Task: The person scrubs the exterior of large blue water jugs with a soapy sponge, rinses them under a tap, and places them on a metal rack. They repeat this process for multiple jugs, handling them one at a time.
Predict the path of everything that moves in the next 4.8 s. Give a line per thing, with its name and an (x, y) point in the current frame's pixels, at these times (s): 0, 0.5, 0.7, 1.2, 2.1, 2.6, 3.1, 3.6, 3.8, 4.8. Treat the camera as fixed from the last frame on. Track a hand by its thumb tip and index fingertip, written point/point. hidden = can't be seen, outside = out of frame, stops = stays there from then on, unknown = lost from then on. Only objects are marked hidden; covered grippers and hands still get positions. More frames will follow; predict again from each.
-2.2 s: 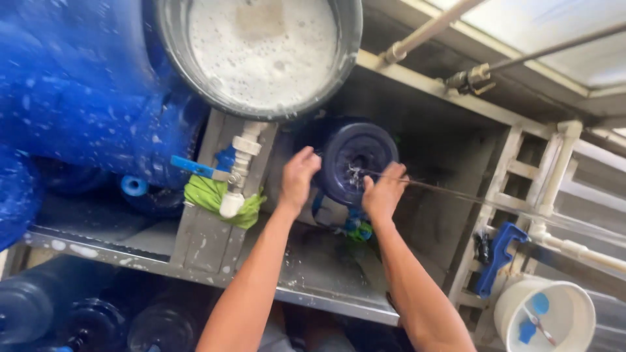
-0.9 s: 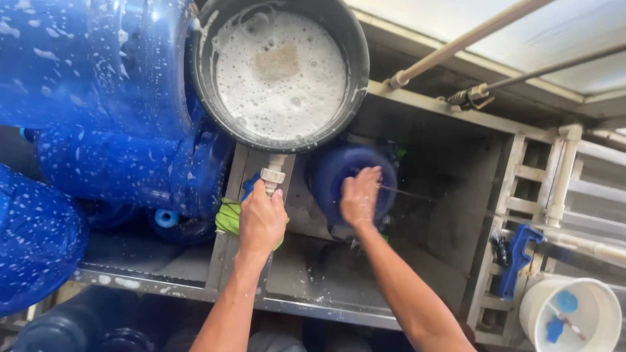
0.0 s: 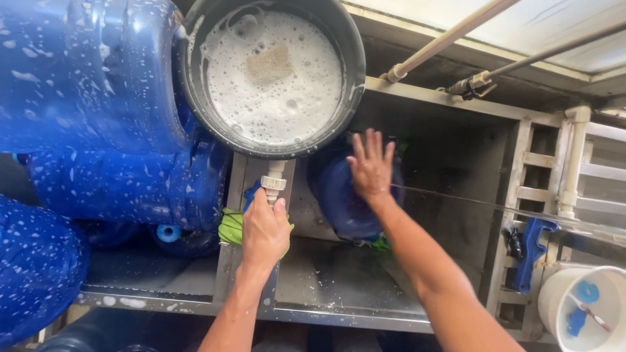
large blue water jug: (354, 194) (356, 175) (366, 202) (380, 217) (521, 304) (459, 308) (424, 331) (504, 210) outside outside
blue valve lever: hidden (250, 240) (244, 220) (212, 208) stops
left hand: (281, 199)/(272, 194) (257, 248)/(244, 210) (237, 226)/(240, 212) (375, 236)/(337, 197) (363, 192)/(377, 194) (363, 221)/(370, 215) (353, 251)/(351, 238) (439, 231)/(420, 218) (499, 211)/(473, 201) outside
right hand: (363, 151)/(379, 130) (377, 155)/(395, 139) (353, 172)/(360, 153) (406, 237)/(413, 226) outside outside outside outside outside outside

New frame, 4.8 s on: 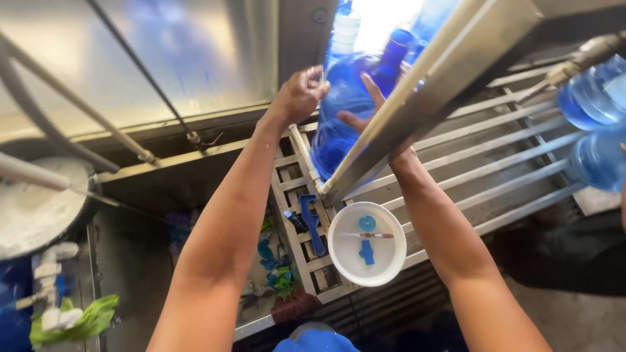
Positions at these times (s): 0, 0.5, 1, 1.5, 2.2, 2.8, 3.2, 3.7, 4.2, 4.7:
large blue water jug: (354, 112) (401, 86) (338, 144) stops
large blue water jug: outside outside outside outside outside outside outside outside (193, 259) (198, 256)
small black cutting tool: (295, 221) (295, 221) (295, 221) (295, 221) (295, 221) (295, 221) (295, 221) (295, 221) (295, 221) (283, 212)
left hand: (326, 85)/(316, 67) (157, 161)/(161, 161) (115, 158)/(135, 158) (63, 161)/(97, 166) (83, 189)/(100, 192) outside outside outside (166, 172)/(155, 174) (143, 155)/(160, 158)
right hand: (338, 119)/(366, 71) (396, 124)/(396, 129) (133, 180)/(137, 179) (72, 163)/(74, 177) (86, 173)/(80, 186) (5, 272)/(17, 276) (158, 203)/(156, 212) (76, 167)/(102, 186) (284, 220)/(290, 218) (284, 219)/(286, 212)

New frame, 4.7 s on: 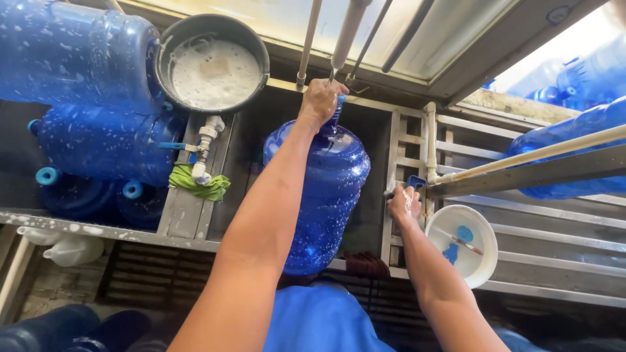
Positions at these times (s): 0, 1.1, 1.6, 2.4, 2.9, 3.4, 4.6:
large blue water jug: (318, 196) (316, 186) (313, 190) (313, 201) (309, 197) (313, 192) (335, 128)
light blue jug cap: (340, 98) (344, 99) (340, 98) (334, 111) (341, 86) (410, 182) (472, 227)
small black cutting tool: (390, 194) (338, 137) (333, 138) hidden hidden hidden (406, 197)
left hand: (338, 85)/(346, 94) (339, 83)/(351, 89) (340, 84)/(346, 90) (277, 90)/(277, 91) (314, 73)/(339, 85) (344, 118)/(329, 103) (295, 68)/(277, 52)
right hand: (390, 201)/(396, 195) (353, 103)/(349, 117) (344, 113)/(345, 117) (325, 96)/(354, 129) (323, 89)/(353, 117) (405, 186)/(412, 181) (386, 180)/(391, 178)

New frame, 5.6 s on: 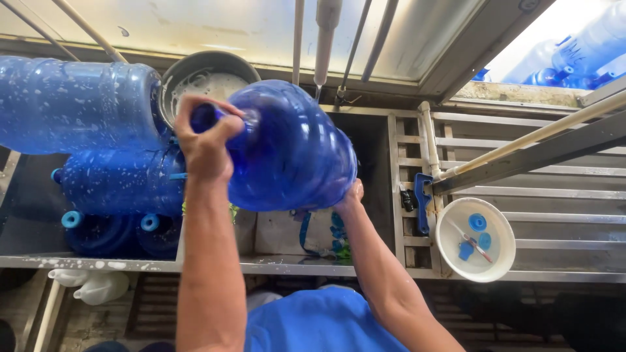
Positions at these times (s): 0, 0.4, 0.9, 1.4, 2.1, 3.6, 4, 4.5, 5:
large blue water jug: (289, 147) (274, 156) (326, 137) (306, 198) (305, 152) (295, 166) (290, 174) (280, 169) (320, 163)
blue valve lever: (177, 176) (177, 176) (177, 176) (177, 176) hidden (203, 168) (188, 165) stops
left hand: (235, 127)/(215, 110) (232, 171)/(220, 141) (196, 133)/(195, 127) (274, 190)/(294, 200) (234, 159)/(223, 154) (196, 166)/(196, 158) (283, 178)/(267, 159) (254, 160)/(247, 146) (229, 164)/(234, 151)
right hand: (350, 171)/(341, 168) (327, 172)/(326, 172) (371, 141)/(353, 141) (324, 196)/(332, 176) (304, 153)/(313, 145) (285, 148)/(290, 137) (301, 184)/(317, 177) (303, 173)/(317, 165) (386, 144)/(376, 148)

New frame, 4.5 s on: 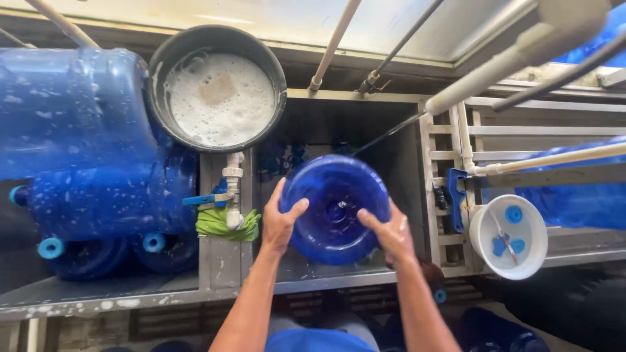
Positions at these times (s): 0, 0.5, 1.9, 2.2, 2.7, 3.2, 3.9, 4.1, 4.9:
large blue water jug: (335, 208) (408, 216) (443, 214) (590, 92) (566, 55) (533, 99) hidden hidden outside
large pale blue water jug: (73, 112) (73, 112) (73, 112) (73, 112) (73, 112) (73, 112) (43, 108) (35, 115) (287, 179)
left hand: (309, 205)/(288, 178) (265, 201)/(264, 178) (508, 194)/(502, 166) outside (559, 141)/(555, 93) (310, 194)/(305, 177) outside outside (170, 222)/(150, 193)
right hand: (366, 214)/(375, 196) (562, 235)/(515, 221) (458, 207)/(482, 156) outside outside (551, 63)/(550, 65) (86, 93)/(103, 96) (83, 123)/(96, 109) (408, 152)/(407, 132)

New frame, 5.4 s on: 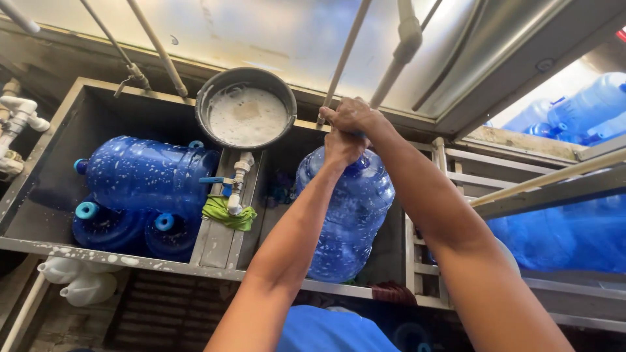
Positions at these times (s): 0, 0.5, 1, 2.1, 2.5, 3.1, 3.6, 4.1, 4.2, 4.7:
large pale blue water jug: (344, 213) (344, 212) (351, 210) (352, 185) (352, 188) (359, 195) (331, 186) (361, 128) (356, 137) (307, 177)
light blue jug cap: (256, 143) (324, 144) (367, 145) (469, 286) stops
left hand: (372, 138)/(347, 121) (373, 138)/(353, 126) (368, 140)/(351, 127) (294, 120)/(279, 112) (303, 136)/(289, 122) (299, 139)/(283, 130) (298, 173)/(281, 161) (258, 170)/(263, 168) (279, 179)/(291, 184) (295, 209)/(311, 222)
right hand: (321, 110)/(337, 123) (321, 112)/(334, 119) (374, 117)/(376, 136) (373, 209)/(353, 202) (365, 200)/(350, 194) (366, 200)/(348, 195) (357, 186)/(346, 187) (384, 199)/(381, 180) (390, 201)/(386, 180) (338, 216)/(344, 200)

